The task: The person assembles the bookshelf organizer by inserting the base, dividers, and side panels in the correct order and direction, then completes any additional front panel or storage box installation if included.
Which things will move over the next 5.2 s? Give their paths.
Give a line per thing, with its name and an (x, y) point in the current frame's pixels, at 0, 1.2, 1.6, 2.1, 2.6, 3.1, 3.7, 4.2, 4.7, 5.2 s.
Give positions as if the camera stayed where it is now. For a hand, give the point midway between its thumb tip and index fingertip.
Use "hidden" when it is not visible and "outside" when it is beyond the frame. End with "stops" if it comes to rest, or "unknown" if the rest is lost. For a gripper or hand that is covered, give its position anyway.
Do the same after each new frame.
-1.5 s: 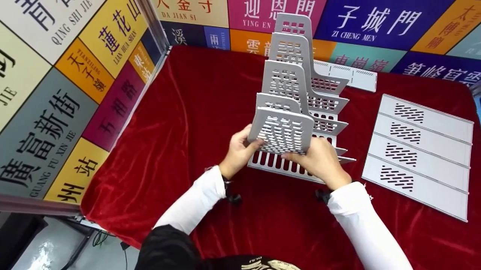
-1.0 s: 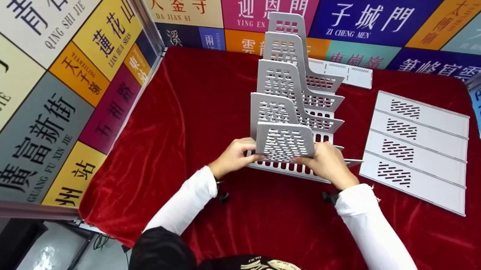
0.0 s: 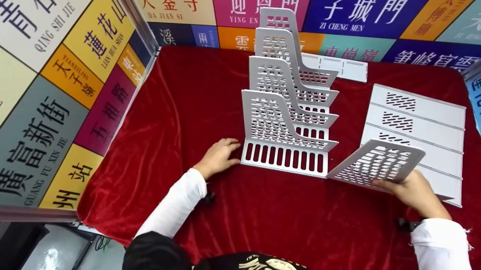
gray perforated L-shaped divider: (383, 170) (366, 163) (351, 163) (336, 162) (319, 159) (313, 158) (304, 157) (297, 156) (283, 155) (278, 154)
right hand: (377, 174) (360, 169) (346, 168) (333, 166) (320, 165) (316, 165) (307, 163) (302, 162) (290, 163) (289, 166)

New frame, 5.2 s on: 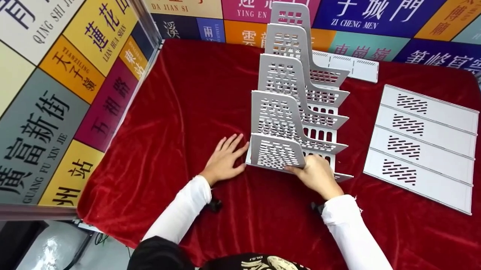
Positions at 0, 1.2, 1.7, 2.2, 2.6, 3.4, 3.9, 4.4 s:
gray perforated L-shaped divider: (286, 156) (274, 151) (269, 159) stops
flat gray panel with diagonal slots: (423, 146) (423, 146) (423, 146) (422, 145) (421, 145) (420, 145) (432, 135) (447, 124)
right hand: (296, 168) (287, 164) (361, 143) unknown

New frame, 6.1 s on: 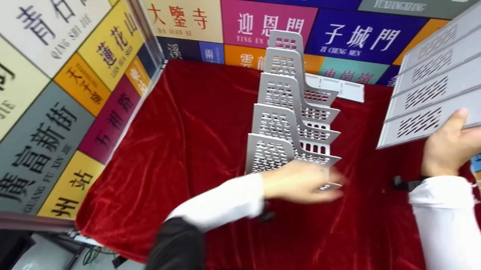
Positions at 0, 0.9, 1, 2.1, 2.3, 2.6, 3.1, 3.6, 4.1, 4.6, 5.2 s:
gray perforated L-shaped divider: (275, 157) (275, 157) (275, 157) (275, 157) (275, 157) (275, 157) (275, 157) (275, 157) (275, 157) (272, 163) (280, 172)
flat gray panel with diagonal slots: (445, 84) (443, 45) (442, 40) outside (291, 2) (252, 13) (196, 62) (199, 109) (206, 123) stops

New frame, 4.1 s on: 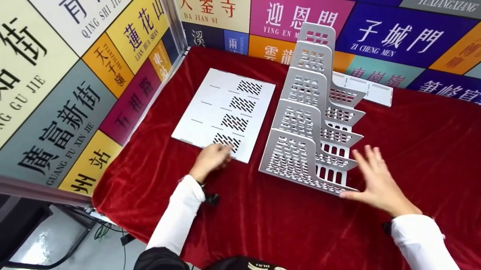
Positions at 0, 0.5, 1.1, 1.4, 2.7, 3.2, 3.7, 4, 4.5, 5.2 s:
gray perforated L-shaped divider: (296, 162) (296, 161) (302, 172) (318, 181) (399, 187) stops
gray file organizer frame with dividers: (319, 104) (318, 104) (315, 101) (333, 104) (406, 131) stops
flat gray panel with diagonal slots: (225, 114) (224, 114) (224, 114) (224, 114) (224, 114) (225, 113) (219, 111) (217, 89) (212, 76) (241, 119)
left hand: (238, 148) (276, 163) (279, 165) (295, 169) unknown
right hand: (352, 170) (330, 165) (331, 165) (351, 171) (418, 196) (413, 196) stops

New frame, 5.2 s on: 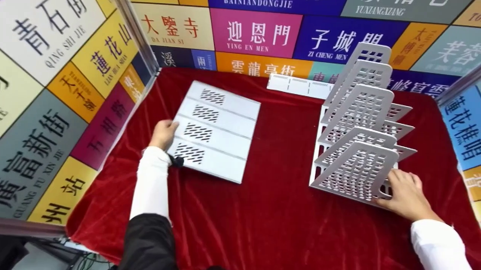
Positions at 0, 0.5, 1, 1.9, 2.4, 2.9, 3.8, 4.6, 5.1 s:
flat gray panel with diagonal slots: (215, 130) (208, 136) (204, 135) (205, 137) (210, 137) (206, 135) (200, 122) (217, 115) (223, 116)
left hand: (184, 123) (180, 132) (230, 167) (242, 146) (179, 135) (176, 132) (183, 83) (207, 83) (210, 79)
right hand: (380, 183) (381, 183) (380, 183) (379, 182) (379, 181) (380, 182) (414, 159) (282, 101) (276, 98)

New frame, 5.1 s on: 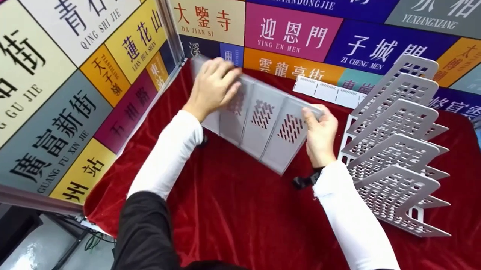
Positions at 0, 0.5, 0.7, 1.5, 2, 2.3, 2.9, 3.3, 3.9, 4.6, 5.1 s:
gray perforated L-shaped divider: (395, 197) (395, 197) (395, 197) (395, 197) (388, 191) (392, 189) (402, 186) (386, 192) (371, 191) (348, 183) (348, 183)
gray file organizer frame with dividers: (396, 139) (396, 139) (396, 139) (396, 139) (394, 134) (395, 134) (412, 128) (388, 131) (381, 132) (366, 125) (365, 124)
flat gray panel with diagonal slots: (250, 116) (273, 75) (271, 78) (236, 111) (244, 127) stops
right hand: (309, 104) (338, 106) (333, 113) (398, 208) (391, 194) (400, 191) (418, 188) (370, 188) (325, 175) (297, 169) (298, 171)

